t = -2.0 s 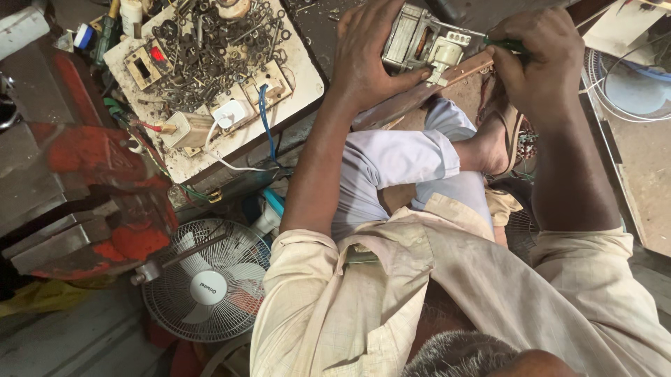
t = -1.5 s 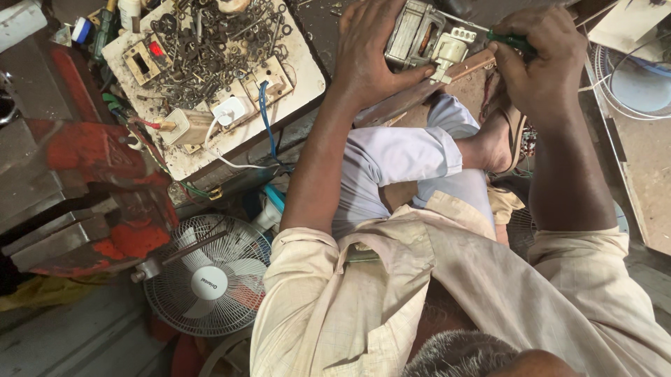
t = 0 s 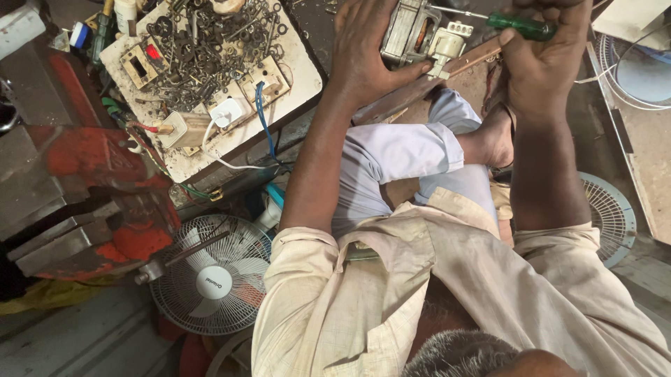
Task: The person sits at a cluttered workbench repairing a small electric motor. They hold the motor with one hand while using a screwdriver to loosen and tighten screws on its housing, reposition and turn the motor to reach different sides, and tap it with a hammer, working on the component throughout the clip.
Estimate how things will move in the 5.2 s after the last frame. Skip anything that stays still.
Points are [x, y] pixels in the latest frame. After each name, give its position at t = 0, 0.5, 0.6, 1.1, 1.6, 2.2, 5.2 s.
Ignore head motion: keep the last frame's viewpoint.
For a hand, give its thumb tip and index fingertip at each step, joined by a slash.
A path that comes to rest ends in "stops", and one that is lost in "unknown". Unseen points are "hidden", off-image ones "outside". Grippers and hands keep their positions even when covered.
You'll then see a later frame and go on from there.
small electric motor with white plastic gearbox: [425, 38] [420, 33] [420, 32] [377, 27] [397, 25] [398, 27] [389, 4]
green-handled screwdriver: [495, 20] [489, 14] [492, 11] [513, 18] hidden hidden hidden
left hand: [424, 66]/outside [425, 60]/outside [424, 58]/outside [351, 36]/outside [366, 26]/outside [369, 25]/outside [366, 13]/outside
right hand: [504, 30]/[538, 3] [506, 26]/outside [517, 21]/outside [526, 28]/[531, 11] unknown

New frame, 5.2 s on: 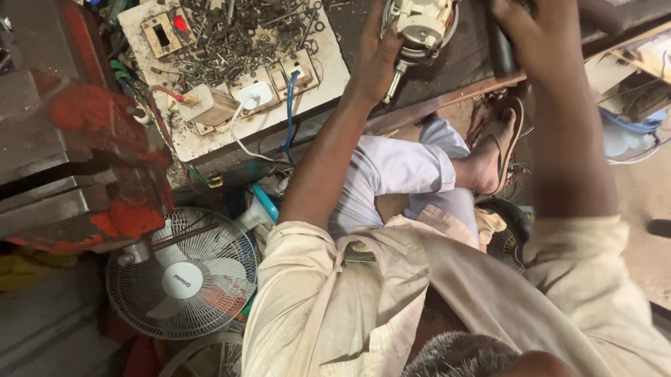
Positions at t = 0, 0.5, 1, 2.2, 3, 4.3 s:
small electric motor with white plastic gearbox: [419, 26] [434, 32] [428, 26] [418, 31] [427, 23] outside
small hammer with black handle: [501, 38] [490, 139] [466, 117] [450, 118] [487, 41] [466, 31]
left hand: [399, 29]/outside [413, 30]/outside [407, 21]/[410, 0] [397, 27]/[400, 1] [403, 27]/outside [406, 17]/outside
right hand: [514, 27]/[513, 15] [475, 163]/[491, 125] [459, 129]/[478, 85] [467, 116]/[463, 93] [496, 26]/[495, 10] [467, 28]/[468, 11]

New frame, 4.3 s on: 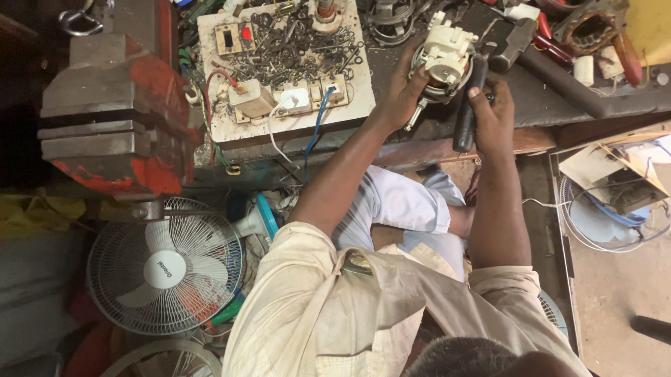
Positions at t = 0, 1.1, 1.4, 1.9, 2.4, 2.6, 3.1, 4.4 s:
small electric motor with white plastic gearbox: [445, 61] [429, 88] [420, 87] [417, 85] [419, 89] [422, 87] [442, 93] [465, 116]
small hammer with black handle: [473, 94] [491, 123] [487, 139] [496, 132] [484, 131] [494, 144] [495, 204] hidden
left hand: [425, 70]/[428, 35] [410, 92]/[419, 56] [404, 88]/[411, 58] [403, 88]/[408, 55] [405, 91]/[408, 59] [406, 89]/[409, 55] [429, 101]/[430, 49] [456, 136]/[456, 72]
right hand: [474, 91]/[477, 79] [507, 121]/[494, 100] [490, 141]/[500, 109] [495, 132]/[513, 98] [489, 133]/[508, 98] [495, 144]/[504, 112] [499, 198]/[505, 177] unknown

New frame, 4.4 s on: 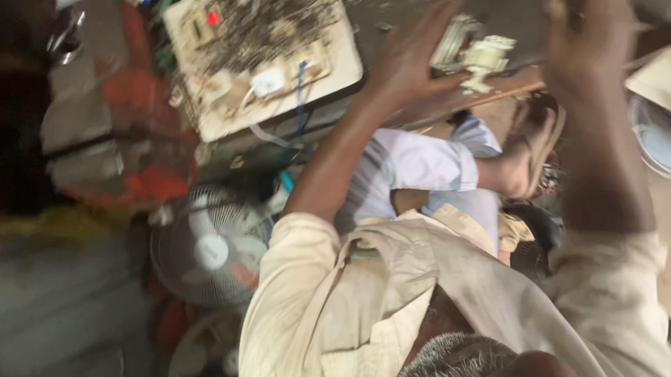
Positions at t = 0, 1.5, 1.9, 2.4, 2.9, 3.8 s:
small electric motor with white plastic gearbox: [470, 52] [487, 23] [483, 49] hidden hidden hidden
left hand: [463, 78]/outside [490, 55]/outside [480, 58]/[479, 30] [500, 57]/[508, 36] [501, 51]/[509, 29] [499, 51]/[503, 20]

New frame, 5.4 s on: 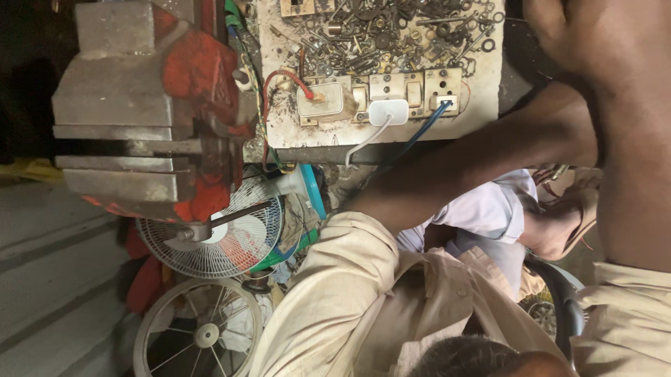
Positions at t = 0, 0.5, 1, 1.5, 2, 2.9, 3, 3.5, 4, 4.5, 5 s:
small electric motor with white plastic gearbox: hidden hidden hidden hidden hidden hidden hidden outside outside [634, 145] [632, 152]
green-handled screwdriver: hidden hidden hidden hidden hidden hidden hidden [490, 50] [518, 144] [538, 210] [553, 260]
left hand: [632, 138]/[654, 89] [618, 141]/[637, 95] [624, 144]/[645, 98] [628, 149]/[652, 102] [621, 152]/[645, 107] [641, 150]/[670, 101] [637, 153]/[665, 106] [591, 163]/[614, 122] [596, 159]/[622, 113] [604, 170]/[659, 75] [600, 180]/[657, 99]

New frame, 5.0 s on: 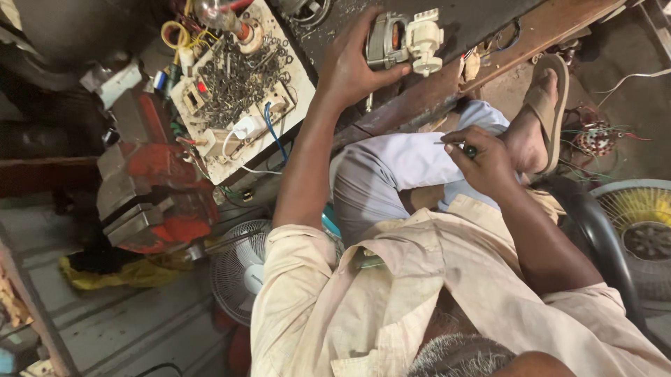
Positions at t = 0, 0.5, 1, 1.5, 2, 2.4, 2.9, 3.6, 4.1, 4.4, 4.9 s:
small electric motor with white plastic gearbox: [404, 42] [410, 48] outside [413, 45] [398, 71] [400, 71] [390, 68] stops
green-handled screwdriver: [470, 151] [481, 156] [480, 151] [479, 149] [487, 132] [450, 98] [427, 98] [428, 103] [424, 105] [421, 102] [429, 97]
long thin metal bolt: [448, 143] [458, 150] [457, 144] [453, 143] [463, 125] [407, 84] [387, 82] [394, 85] [390, 83] [387, 81] [394, 81]
left hand: [405, 72]/[380, 6] [402, 71]/[390, 14] [401, 25]/outside [395, 77]/[390, 56] [395, 106]/[360, 56] [397, 102]/[358, 57] [400, 105]/[355, 59] [400, 108]/[358, 59] [404, 107]/[361, 58] [403, 107]/[364, 60] [403, 107]/[364, 63]
right hand: [450, 149]/[449, 140] [461, 154]/[458, 147] [460, 149]/[457, 142] [458, 150]/[459, 136] [461, 130]/[462, 121] [420, 88]/[422, 85] [399, 87]/[401, 82] [400, 101]/[408, 80] [403, 91]/[403, 88] [397, 85]/[400, 81] [403, 88]/[405, 79]

